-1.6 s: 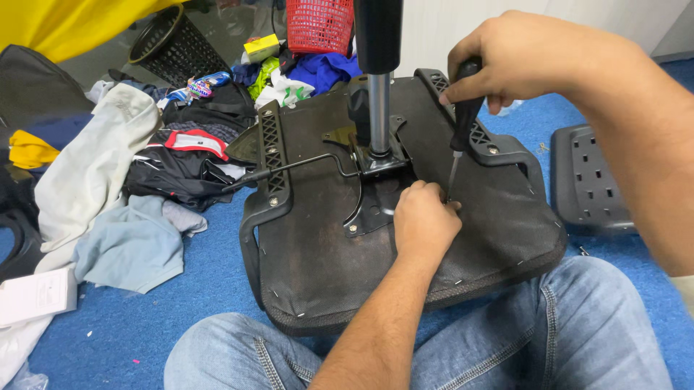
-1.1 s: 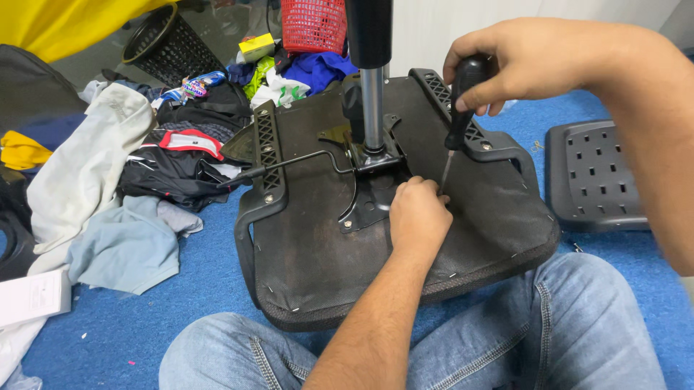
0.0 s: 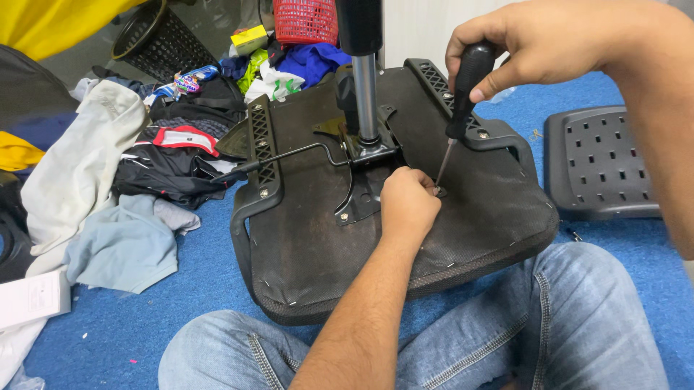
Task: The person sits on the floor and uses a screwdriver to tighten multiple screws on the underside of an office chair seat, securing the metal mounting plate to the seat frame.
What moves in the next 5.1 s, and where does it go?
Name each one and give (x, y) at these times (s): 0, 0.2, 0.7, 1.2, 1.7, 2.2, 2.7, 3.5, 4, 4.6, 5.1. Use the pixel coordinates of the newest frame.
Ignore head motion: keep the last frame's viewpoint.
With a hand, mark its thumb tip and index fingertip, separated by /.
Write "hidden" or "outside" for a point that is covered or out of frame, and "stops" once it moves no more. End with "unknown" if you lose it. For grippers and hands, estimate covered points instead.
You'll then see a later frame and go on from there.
right hand: (469, 102)/(455, 79) (464, 98)/(464, 73) (439, 88)/(464, 71) (446, 74)/(466, 68) (446, 80)/(464, 72) (455, 79)/(472, 79) (448, 87)/(461, 76) (451, 79)/(462, 77) (449, 75)/(470, 71) (447, 84)/(451, 69) (444, 90)/(442, 56)

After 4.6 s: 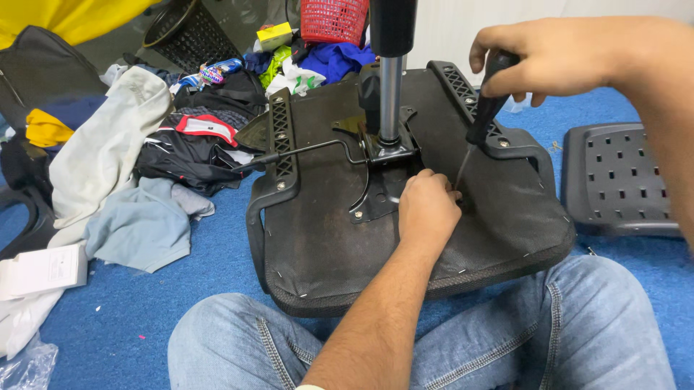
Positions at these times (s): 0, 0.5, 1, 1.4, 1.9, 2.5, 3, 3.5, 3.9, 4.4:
right hand: (478, 91)/(482, 77) (473, 96)/(474, 63) (481, 90)/(496, 80) (473, 87)/(496, 84) (477, 86)/(502, 81) (475, 92)/(501, 85) (488, 94)/(485, 76) (493, 100)/(489, 77) (481, 100)/(510, 83) (503, 113)/(480, 89)

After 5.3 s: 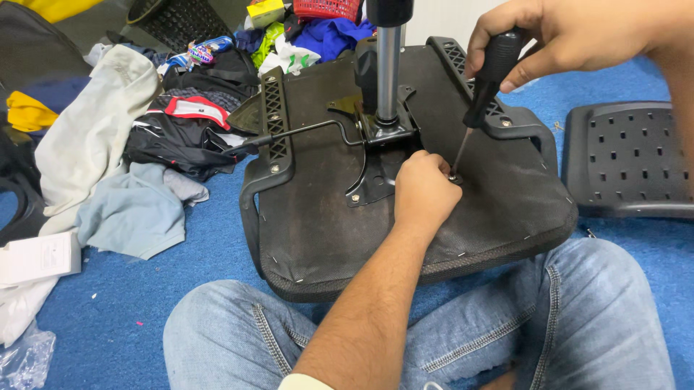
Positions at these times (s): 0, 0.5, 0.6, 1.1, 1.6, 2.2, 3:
right hand: (503, 91)/(475, 71) (506, 93)/(473, 79) (502, 92)/(470, 76) (466, 92)/(480, 72) (469, 79)/(479, 68) (491, 99)/(469, 71) (465, 105)/(480, 71)

